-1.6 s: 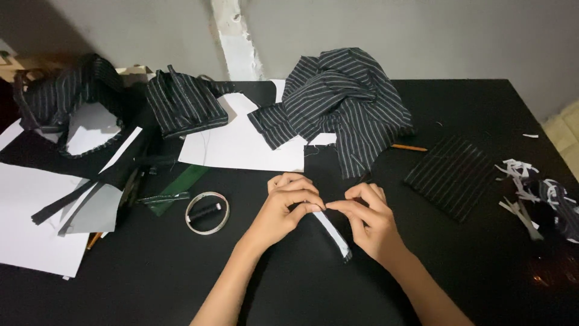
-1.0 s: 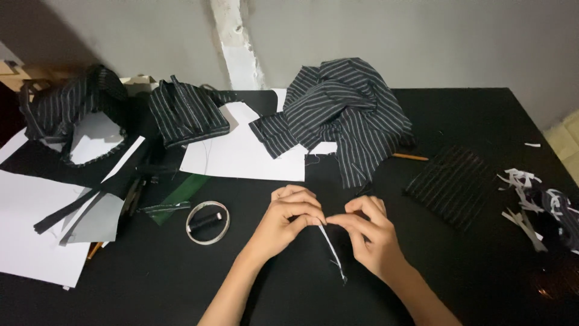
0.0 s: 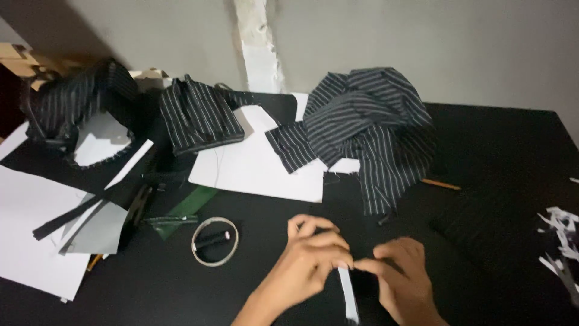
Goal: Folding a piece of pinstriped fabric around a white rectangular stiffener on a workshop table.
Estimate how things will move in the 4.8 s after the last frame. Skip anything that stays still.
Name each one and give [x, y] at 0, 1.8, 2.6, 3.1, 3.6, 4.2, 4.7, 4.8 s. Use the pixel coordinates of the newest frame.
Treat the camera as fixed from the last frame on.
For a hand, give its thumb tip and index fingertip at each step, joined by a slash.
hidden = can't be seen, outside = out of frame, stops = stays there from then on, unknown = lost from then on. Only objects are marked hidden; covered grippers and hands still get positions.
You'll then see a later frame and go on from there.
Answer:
white rectangular stiffener wrapped in pinstriped fabric: [347, 286] [359, 282] [355, 272] [346, 271] [347, 281] [336, 255] [330, 261] [327, 231]
left hand: [338, 254]/[351, 265] [349, 258]/[351, 254] [344, 252]/[346, 249] [338, 252]/[340, 249] [342, 258]/[342, 257] [331, 238]/[333, 236] [330, 243]/[335, 243] [309, 230]/[315, 229]

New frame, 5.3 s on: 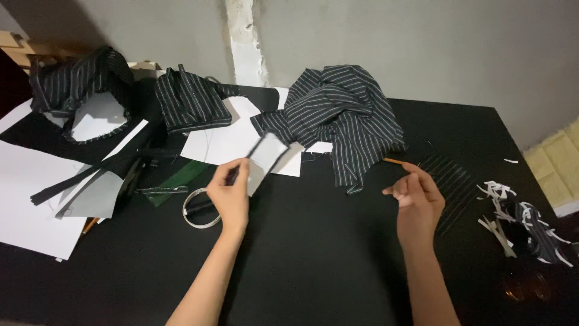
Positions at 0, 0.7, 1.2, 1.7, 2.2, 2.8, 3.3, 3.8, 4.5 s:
white rectangular stiffener wrapped in pinstriped fabric: [261, 163] [325, 201] [327, 202] [330, 202] [321, 196] [323, 196] [333, 225] [315, 216] [326, 230]
sewing needle with black thread: hidden [320, 195] [321, 197] [319, 197] [317, 198] [312, 188] [333, 201] [330, 205] [326, 212]
left hand: [247, 163]/[245, 160] [315, 198]/[314, 194] [317, 200]/[316, 196] [320, 209]/[321, 205] [313, 197]/[313, 194] [310, 195]/[311, 192] [323, 208]/[323, 209] [304, 198]/[307, 199] [321, 207]/[323, 211]
right hand: [408, 177]/[402, 166] [329, 206]/[324, 200] [327, 206]/[324, 200] [329, 207]/[324, 202] [323, 206]/[321, 212] [373, 181]/[359, 181] [346, 196]/[343, 197] [489, 184]/[488, 183] [334, 208]/[332, 210]

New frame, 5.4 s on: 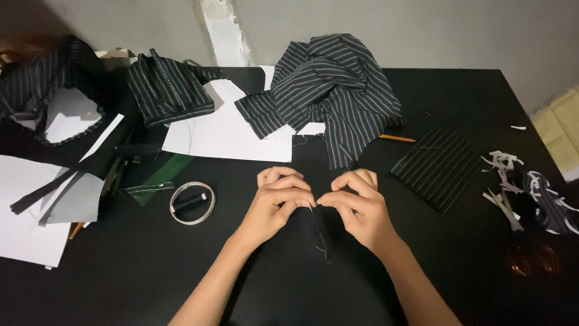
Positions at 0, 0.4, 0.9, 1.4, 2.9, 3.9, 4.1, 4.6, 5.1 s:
white rectangular stiffener wrapped in pinstriped fabric: [317, 226] [311, 226] [319, 230] [325, 228] [235, 145] [320, 188] [320, 188] [322, 183] [320, 179]
sewing needle with black thread: [317, 204] hidden hidden hidden hidden [315, 184] stops
left hand: [312, 200]/[318, 202] [313, 206]/[315, 209] [315, 208]/[311, 210] [316, 210]/[313, 209] [220, 152]/[220, 155] [312, 189]/[308, 179] [309, 189]/[308, 182] [313, 191]/[312, 186] [314, 193]/[315, 191]
right hand: [324, 197]/[321, 204] [323, 201]/[319, 209] [323, 200]/[315, 205] [322, 200]/[319, 205] [404, 157]/[399, 154] [321, 190]/[315, 186] [322, 191]/[316, 187] [322, 189]/[317, 190] [324, 190]/[322, 199]

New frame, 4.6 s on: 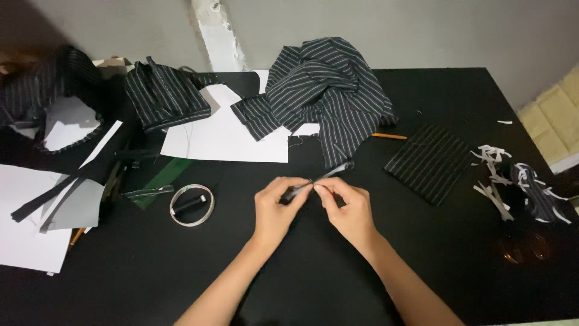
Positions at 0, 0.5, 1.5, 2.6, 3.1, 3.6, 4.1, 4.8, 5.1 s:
white rectangular stiffener wrapped in pinstriped fabric: [318, 180] [315, 177] [314, 188] [330, 213] [330, 236] [331, 239] [323, 247] [330, 237] [329, 235]
sewing needle with black thread: [309, 181] [308, 180] hidden [349, 150] [322, 213] [323, 219] [324, 224] [342, 193] [349, 181]
left hand: [309, 188]/[308, 183] [310, 190]/[311, 188] [304, 178]/[302, 173] [312, 196]/[318, 198] [311, 204]/[319, 216] [312, 208]/[321, 218] [322, 228]/[320, 226] [318, 217]/[317, 214] [318, 215]/[318, 211]
right hand: [318, 186]/[313, 188] [319, 187]/[318, 196] [307, 176]/[306, 177] [371, 168]/[364, 166] [331, 204]/[326, 211] [338, 201]/[325, 214] [337, 204]/[326, 221] [323, 209]/[321, 212] [325, 203]/[324, 206]

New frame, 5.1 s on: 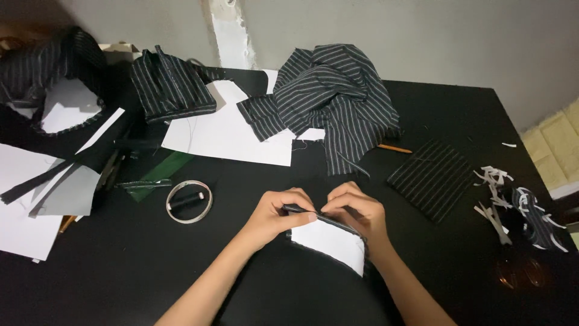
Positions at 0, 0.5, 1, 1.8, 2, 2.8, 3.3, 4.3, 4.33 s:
white rectangular stiffener wrapped in pinstriped fabric: [327, 241] [316, 202] [310, 220] [227, 148] [244, 151] [321, 200] [322, 200] [329, 194] [328, 194]
sewing needle with black thread: [350, 189] [362, 171] hidden hidden hidden [313, 196] [314, 197] hidden hidden
left hand: [317, 220]/[317, 216] [302, 194]/[301, 192] [310, 205]/[312, 206] [215, 155]/[216, 158] [225, 154]/[226, 155] [309, 198]/[308, 193] [311, 199]/[309, 193] [315, 205]/[320, 202] [314, 203]/[317, 198]
right hand: [325, 209]/[323, 212] [382, 178]/[369, 174] [314, 207]/[315, 210] [311, 270]/[315, 274] [313, 288]/[312, 290] [320, 204]/[316, 199] [319, 204]/[317, 196] [322, 201]/[317, 203] [321, 200]/[316, 203]

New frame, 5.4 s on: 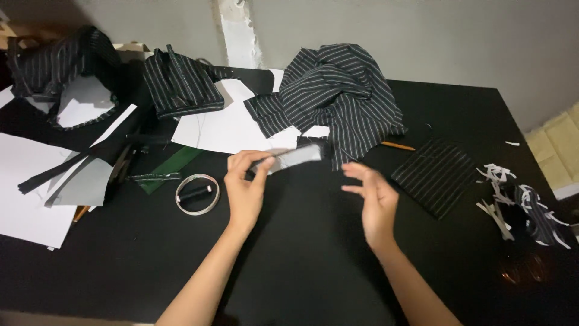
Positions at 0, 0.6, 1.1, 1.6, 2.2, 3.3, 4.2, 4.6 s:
white rectangular stiffener wrapped in pinstriped fabric: [289, 158] [329, 214] [309, 200] [329, 214] [329, 224] [333, 233] [314, 193] [314, 212]
left hand: [272, 160]/[271, 158] [319, 200]/[319, 198] [296, 180]/[300, 184] [316, 195]/[319, 198] [319, 200]/[323, 205] [322, 217]/[323, 211] [302, 185]/[303, 185] [317, 196]/[318, 198]
right hand: [365, 173]/[347, 166] [341, 186]/[339, 191] [476, 159]/[476, 163] [357, 181]/[362, 184] [335, 199]/[333, 203] [329, 205]/[327, 209] [347, 184]/[347, 174] [328, 196]/[321, 199]

